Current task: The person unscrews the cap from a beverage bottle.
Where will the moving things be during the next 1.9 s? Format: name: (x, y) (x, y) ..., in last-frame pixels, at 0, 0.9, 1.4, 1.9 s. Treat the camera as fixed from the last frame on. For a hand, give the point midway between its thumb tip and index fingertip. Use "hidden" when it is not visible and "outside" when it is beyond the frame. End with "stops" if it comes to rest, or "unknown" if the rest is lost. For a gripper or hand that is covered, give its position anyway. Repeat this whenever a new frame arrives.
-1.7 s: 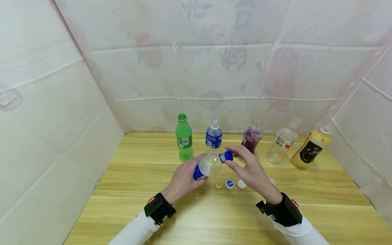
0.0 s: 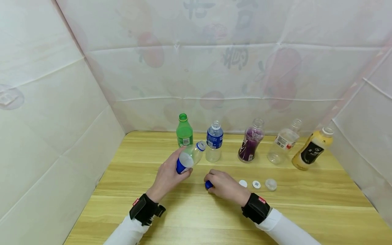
clear plastic bottle with dark blue label: (188, 159) (186, 158) (180, 156) (163, 146)
left hand: (185, 160) (184, 159) (178, 156) (163, 149)
right hand: (204, 189) (202, 190) (207, 175) (223, 167)

